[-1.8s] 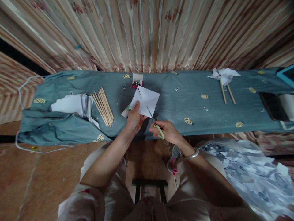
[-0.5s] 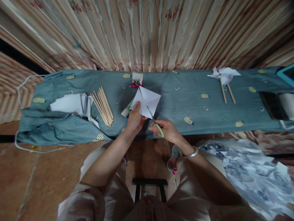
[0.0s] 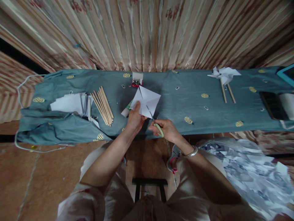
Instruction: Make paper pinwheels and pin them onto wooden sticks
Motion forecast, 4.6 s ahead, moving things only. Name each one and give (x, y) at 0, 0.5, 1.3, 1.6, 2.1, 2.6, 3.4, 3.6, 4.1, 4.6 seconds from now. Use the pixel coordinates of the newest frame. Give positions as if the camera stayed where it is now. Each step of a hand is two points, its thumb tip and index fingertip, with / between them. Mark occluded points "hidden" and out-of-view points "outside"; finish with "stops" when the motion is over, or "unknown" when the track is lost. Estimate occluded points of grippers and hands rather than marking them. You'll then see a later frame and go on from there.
white paper square: (146, 102) (138, 97) (154, 109) (155, 114) (156, 105) (148, 101) (142, 96) (144, 98) stops
green-handled scissors: (155, 123) (157, 124) (180, 108) (178, 108) (177, 108) (170, 112) (158, 124) stops
left hand: (139, 101)/(143, 100) (133, 97)/(135, 93) (149, 106)/(152, 105) (153, 108)/(154, 109) (150, 104)/(156, 104) (144, 104)/(147, 101) (136, 97)/(140, 96) (138, 99)/(142, 98) stops
right hand: (147, 128)/(152, 131) (153, 131)/(155, 133) (171, 108)/(170, 109) (168, 114)/(169, 110) (166, 111)/(168, 109) (159, 114)/(160, 112) (153, 130)/(154, 132) stops

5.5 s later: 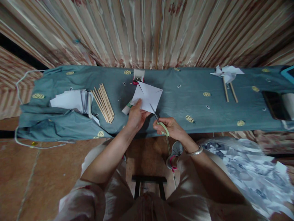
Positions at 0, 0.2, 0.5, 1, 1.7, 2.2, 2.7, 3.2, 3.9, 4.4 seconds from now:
white paper square: (147, 97) (147, 98) (147, 98) (148, 99) (149, 100) (149, 100) (149, 100) (144, 96) (161, 110) (155, 111)
green-handled scissors: (158, 121) (158, 121) (158, 121) (158, 121) (159, 120) (158, 120) (158, 120) (173, 114) (185, 105) (187, 105)
left hand: (142, 99)/(145, 98) (141, 99)/(145, 98) (142, 99)/(145, 99) (142, 100)/(146, 100) (145, 100)/(148, 101) (144, 101)/(148, 101) (144, 100)/(148, 101) (140, 98)/(141, 97) (161, 111)/(157, 113) (145, 115)/(146, 103)
right hand: (152, 129)/(155, 129) (152, 129)/(154, 129) (152, 128)/(155, 128) (152, 128)/(155, 128) (152, 127)/(155, 127) (151, 127)/(155, 127) (151, 126)/(155, 127) (169, 117)/(174, 112) (185, 109)/(190, 103) (170, 111)/(166, 108)

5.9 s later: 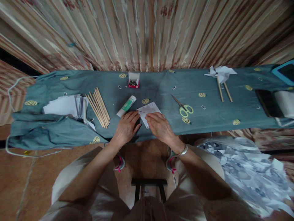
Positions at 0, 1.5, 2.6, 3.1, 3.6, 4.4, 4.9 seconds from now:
green and white glue stick: (127, 106) (121, 102) (131, 102) (158, 114) (167, 107) (156, 102) (153, 103)
white glue stick cap: (120, 114) (114, 109) (123, 111) (146, 125) (136, 119) (124, 112) (124, 112)
left hand: (141, 124)/(141, 116) (137, 112)/(135, 109) (131, 109)/(131, 107) (151, 122)/(154, 124) (131, 111)/(132, 103) (154, 132)/(154, 119) (154, 133)/(154, 119)
right hand: (149, 121)/(144, 119) (150, 126)/(142, 126) (151, 118)/(148, 113) (161, 109)/(160, 111) (165, 106)/(164, 109) (149, 109)/(155, 107) (148, 109)/(153, 107)

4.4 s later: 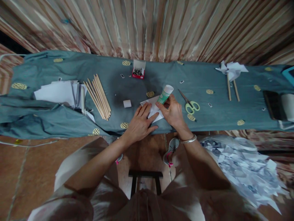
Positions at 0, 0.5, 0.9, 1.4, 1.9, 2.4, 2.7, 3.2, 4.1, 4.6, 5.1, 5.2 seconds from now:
green and white glue stick: (165, 95) (162, 96) (158, 98) (157, 101) (161, 102) (162, 99) (163, 97) (160, 97) (161, 101) (160, 97) (177, 93) (177, 94)
right hand: (155, 102)/(161, 100) (153, 102)/(159, 101) (151, 105)/(156, 100) (152, 109)/(156, 102) (155, 110)/(158, 104) (156, 108)/(159, 102) (156, 105)/(160, 102) (153, 105)/(158, 100) (154, 110)/(158, 104) (153, 105)/(158, 100) (176, 91)/(173, 95) (178, 91)/(173, 95)

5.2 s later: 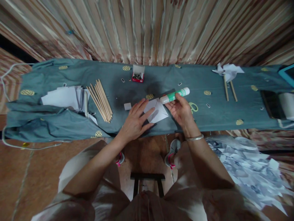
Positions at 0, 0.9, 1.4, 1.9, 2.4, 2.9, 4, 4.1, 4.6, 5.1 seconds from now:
white paper square: (155, 111) (155, 111) (155, 111) (155, 111) (155, 111) (158, 110) (160, 115) stops
green and white glue stick: (175, 96) (158, 103) (157, 104) (155, 106) (132, 99) (127, 101) stops
white glue stick cap: (128, 106) (143, 108) (144, 109) (144, 111) (123, 105) (118, 106) stops
left hand: (152, 124)/(153, 109) (143, 113)/(143, 105) (144, 114)/(143, 106) (145, 116)/(144, 108) (131, 105)/(129, 101) (144, 117)/(149, 113) (155, 128)/(158, 124) (155, 128)/(159, 125) (155, 126)/(158, 124) (156, 126)/(158, 125)
right hand: (176, 94)/(171, 97) (163, 102)/(162, 102) (160, 103)/(160, 103) (154, 106)/(154, 106) (158, 111)/(157, 109) (161, 122)/(155, 118) (159, 124)/(158, 126) stops

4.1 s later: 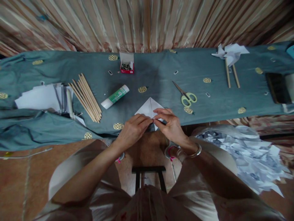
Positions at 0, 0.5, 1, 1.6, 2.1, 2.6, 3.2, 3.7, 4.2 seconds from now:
right hand: (154, 119)/(152, 122) (155, 119)/(154, 120) (155, 119)/(154, 120) (157, 118)/(151, 116) (157, 122)/(147, 116) (162, 115)/(156, 106) (159, 120)/(152, 114) (157, 123)/(154, 120) (155, 119)/(153, 120)

